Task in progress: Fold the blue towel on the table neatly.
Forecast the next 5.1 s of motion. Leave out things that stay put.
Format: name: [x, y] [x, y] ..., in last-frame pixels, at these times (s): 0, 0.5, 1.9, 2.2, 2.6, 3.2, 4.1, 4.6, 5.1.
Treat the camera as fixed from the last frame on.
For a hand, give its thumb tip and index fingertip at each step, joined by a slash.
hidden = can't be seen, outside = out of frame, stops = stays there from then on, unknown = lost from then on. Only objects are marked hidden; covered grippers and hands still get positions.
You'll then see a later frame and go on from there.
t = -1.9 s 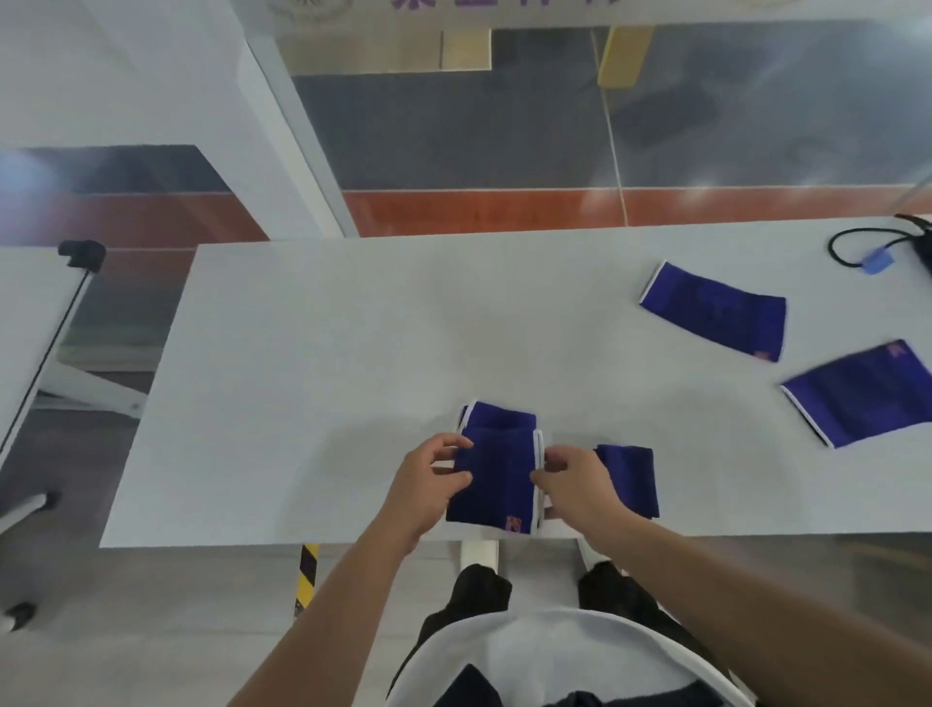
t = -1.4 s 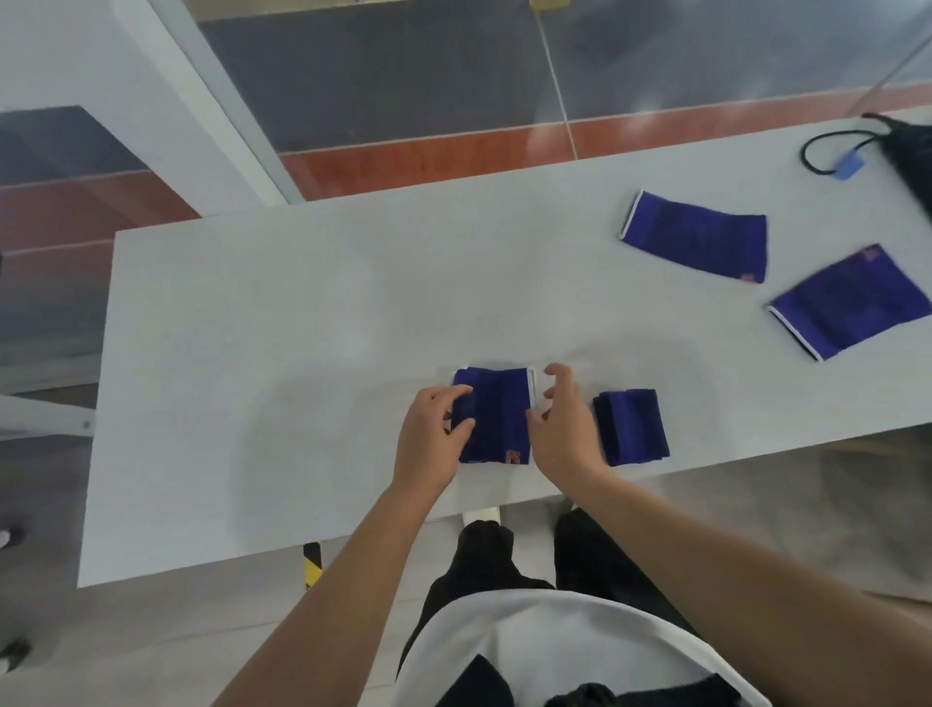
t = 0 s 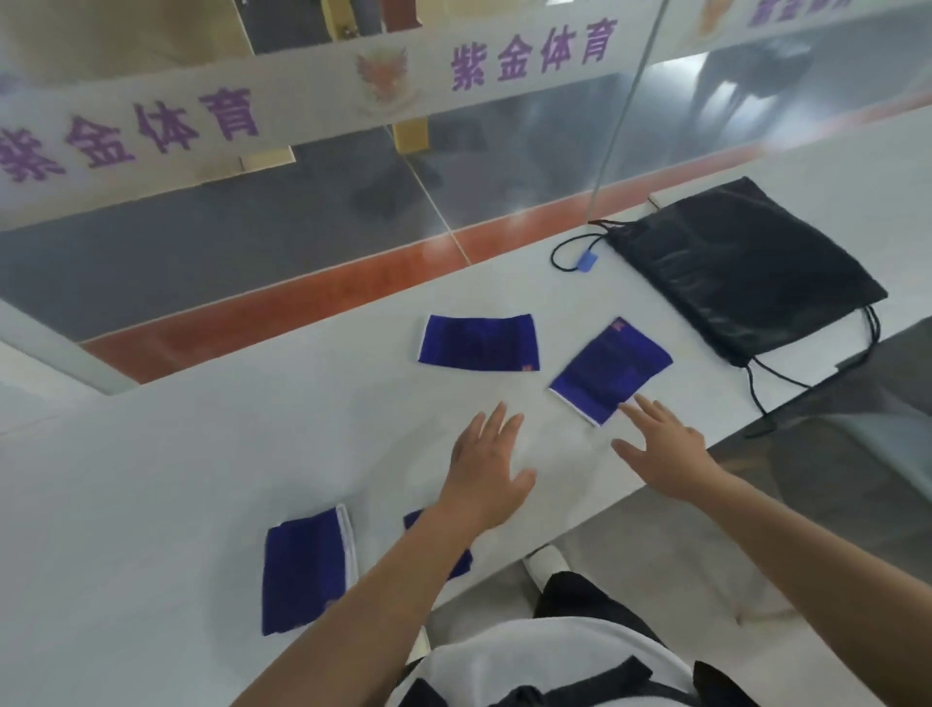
blue towel with white trim: [612, 370] [612, 370] [575, 419] [577, 421] [572, 416] [614, 409] [591, 424] [588, 421] [548, 432]
left hand: [531, 462]/[515, 408] [609, 436]/[587, 397] [526, 439]/[482, 421] [530, 436]/[493, 413] [534, 419]/[518, 407] [629, 413]/[621, 404] [592, 421]/[568, 388] [573, 431]/[544, 427] [534, 426]/[522, 415]
right hand: [615, 439]/[622, 401] [642, 404]/[633, 372] [602, 430]/[586, 391] [616, 460]/[577, 422] [598, 459]/[563, 423] [656, 458]/[629, 411] [639, 452]/[613, 410] [636, 438]/[610, 408] [548, 407]/[522, 401]

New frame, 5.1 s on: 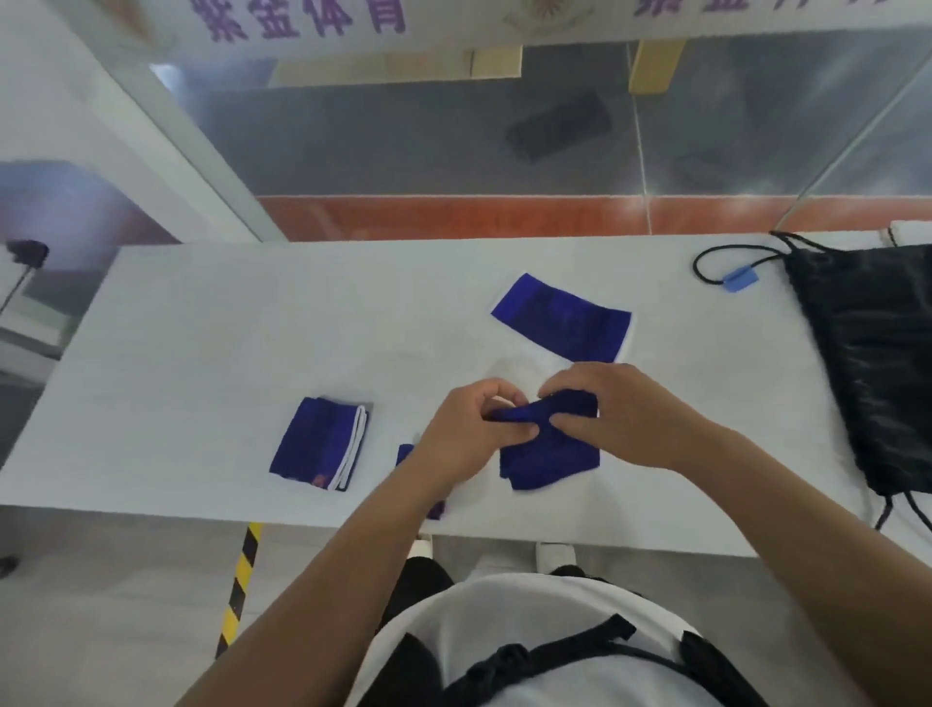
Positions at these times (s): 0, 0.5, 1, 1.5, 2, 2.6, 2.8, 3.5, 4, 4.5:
blue towel with white trim: [548, 440] [312, 466] [294, 456] [311, 440] [318, 432] stops
blue towel with white trim: [564, 321] [564, 321] [564, 321] [564, 321] [564, 321] [564, 321] [564, 321] [607, 412] [602, 407] [593, 388]
left hand: [535, 428]/[528, 410] [275, 450]/[284, 432] [269, 438]/[268, 401] [287, 416]/[288, 384] [308, 440]/[317, 399] [404, 362]/[409, 319] [492, 367]/[499, 328] [589, 398]/[588, 357] [545, 383]/[526, 330] [565, 358]/[566, 342]
right hand: [559, 416]/[537, 397] [336, 451]/[344, 444] [323, 448]/[329, 442] [336, 431]/[356, 421] [310, 452]/[332, 406] [498, 380]/[532, 346] [571, 373]/[595, 342] [632, 503]/[653, 471] [624, 447]/[611, 404] [592, 428]/[588, 389]

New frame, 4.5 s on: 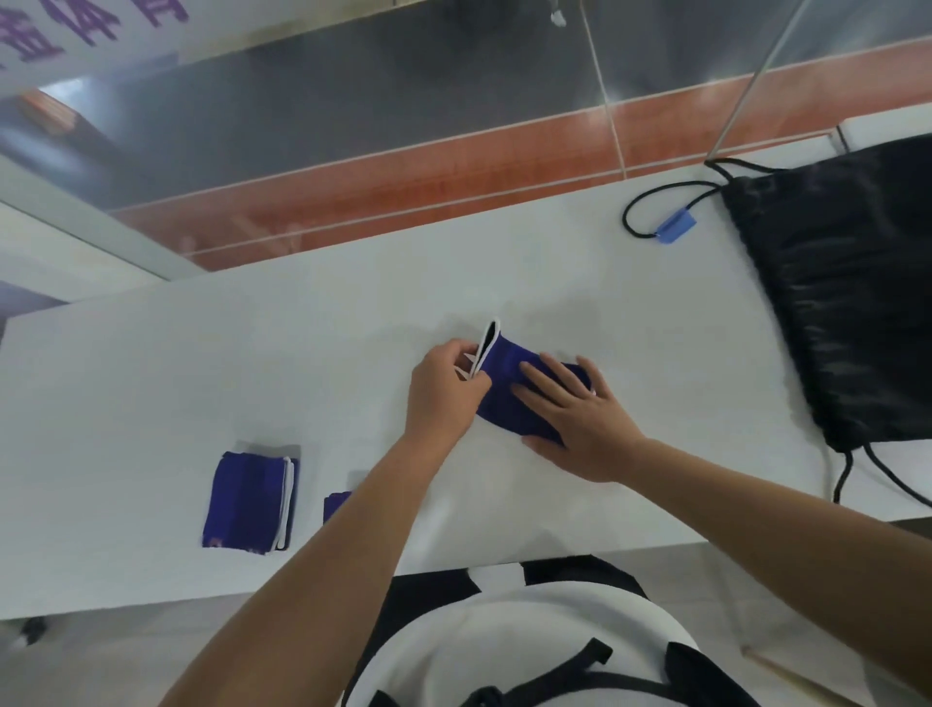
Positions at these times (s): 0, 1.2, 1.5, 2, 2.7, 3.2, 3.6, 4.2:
blue towel with white trim: [527, 388] [557, 404] [557, 401] [491, 413] [204, 502] [218, 575] [236, 521] [224, 506]
left hand: [481, 373]/[481, 353] [552, 402]/[532, 352] [549, 400]/[528, 348] [474, 412]/[477, 394] [176, 553]/[188, 523] [173, 573]/[190, 552] [189, 515]/[191, 495] [218, 500]/[218, 452]
right hand: [528, 438]/[522, 390] [591, 470]/[585, 421] [591, 465]/[582, 419] [495, 418]/[480, 356] [191, 513]/[221, 480] [234, 570]/[237, 542] [267, 505]/[277, 490] [232, 518]/[250, 466]

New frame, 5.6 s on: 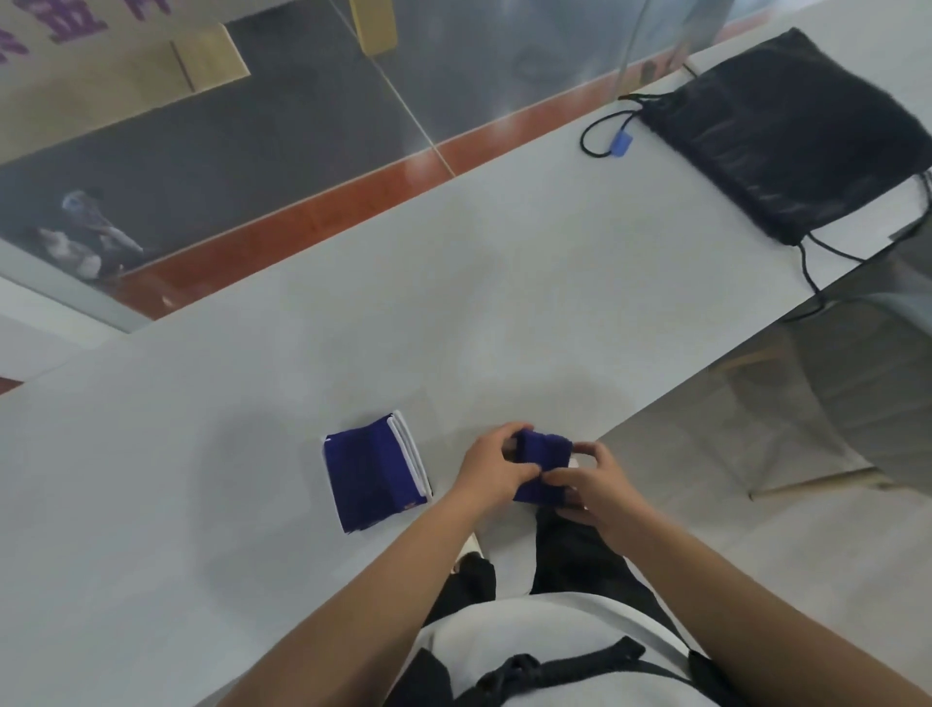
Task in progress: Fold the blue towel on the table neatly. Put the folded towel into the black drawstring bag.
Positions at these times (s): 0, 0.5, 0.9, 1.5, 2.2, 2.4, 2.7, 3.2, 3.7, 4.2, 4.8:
blue towel with white trim: [374, 472] [374, 472] [374, 472] [377, 473] [491, 463] [529, 460] [585, 460] [761, 411] outside outside outside
small folded dark blue towel: [542, 466] [422, 483] [359, 483] [375, 472] [504, 461] [548, 458] [609, 456] [815, 411] outside outside outside
black drawstring bag: [786, 134] [786, 134] [786, 134] [786, 134] [786, 134] [786, 134] [786, 134] [786, 134] [786, 134] [786, 134] [890, 76]
left hand: [541, 466]/[531, 425] [422, 479]/[408, 432] [311, 467]/[298, 445] [365, 461]/[335, 439] [489, 451]/[462, 412] [531, 448]/[499, 407] [582, 446]/[552, 410] [775, 404]/[721, 359] [812, 273]/[779, 270] [722, 166]/[746, 133] [763, 186]/[748, 160]
right hand: [538, 479]/[562, 453] [436, 478]/[426, 450] [379, 471]/[379, 452] [393, 461]/[415, 429] [507, 470]/[534, 446] [550, 470]/[570, 447] [607, 468]/[599, 447] [800, 427]/[784, 390] outside outside outside

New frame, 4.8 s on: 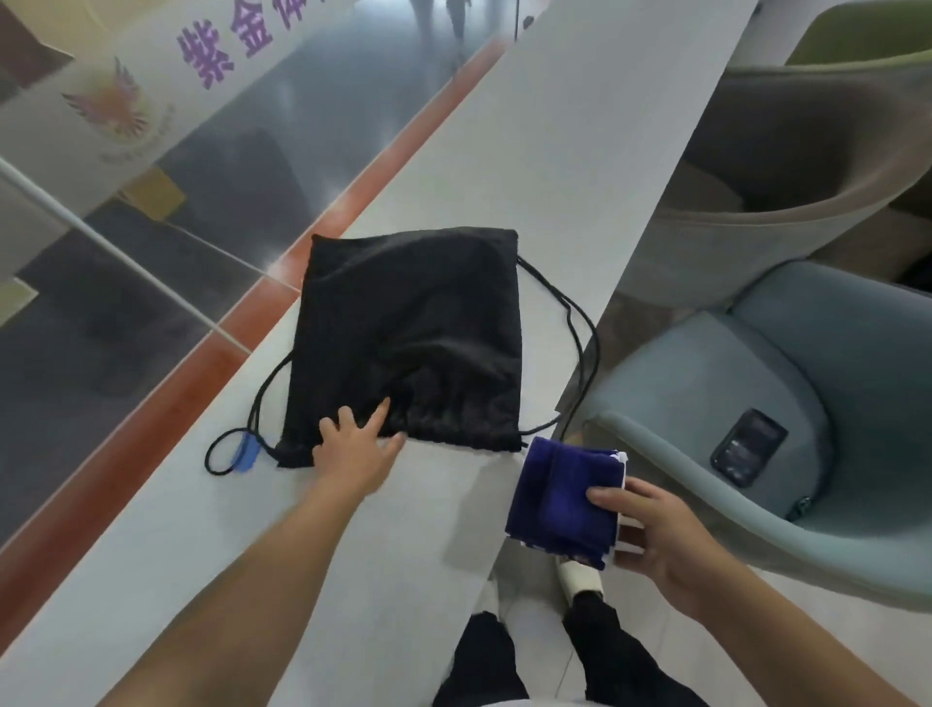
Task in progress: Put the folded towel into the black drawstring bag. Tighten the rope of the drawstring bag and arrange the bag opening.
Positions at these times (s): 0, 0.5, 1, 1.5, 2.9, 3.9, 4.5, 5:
blue towel with white trim: [565, 500] [645, 463] [644, 427] [519, 377] hidden hidden hidden hidden
small folded dark blue towel: [577, 494] [658, 457] [679, 422] [510, 367] hidden hidden hidden hidden
black drawstring bag: [408, 343] [442, 368] [466, 346] [454, 340] [449, 360] [109, 659] outside outside
left hand: [402, 430]/[382, 395] [508, 446]/[530, 407] [497, 383]/[508, 311] [472, 380]/[485, 295] [460, 536]/[470, 474] unknown
right hand: [590, 504]/[581, 480] [677, 459]/[652, 445] [694, 434]/[662, 419] [513, 367]/[515, 373] [594, 357]/[579, 349] [99, 424]/[102, 401] [89, 633]/[85, 576] [72, 631]/[119, 552]

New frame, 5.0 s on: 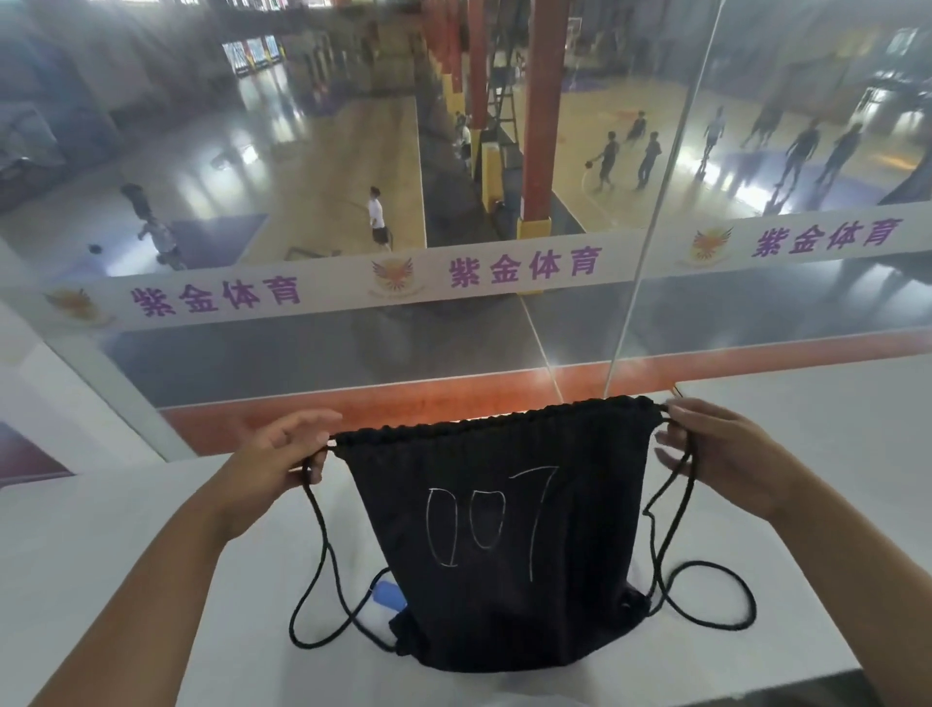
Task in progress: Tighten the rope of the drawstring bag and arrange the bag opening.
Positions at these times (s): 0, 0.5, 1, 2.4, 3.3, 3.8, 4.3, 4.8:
black drawstring bag: [504, 532] [504, 579] [510, 562] [522, 505] [509, 502] [544, 507] hidden hidden
left hand: [323, 433]/[345, 425] [288, 567]/[307, 563] [419, 519]/[407, 496] [287, 418]/[302, 422] [439, 496]/[440, 477] [456, 487]/[466, 468] unknown
right hand: [670, 419]/[656, 413] [711, 574]/[699, 562] [597, 496]/[602, 450] [732, 397]/[720, 428] [577, 460]/[569, 468] [673, 506]/[652, 500] unknown

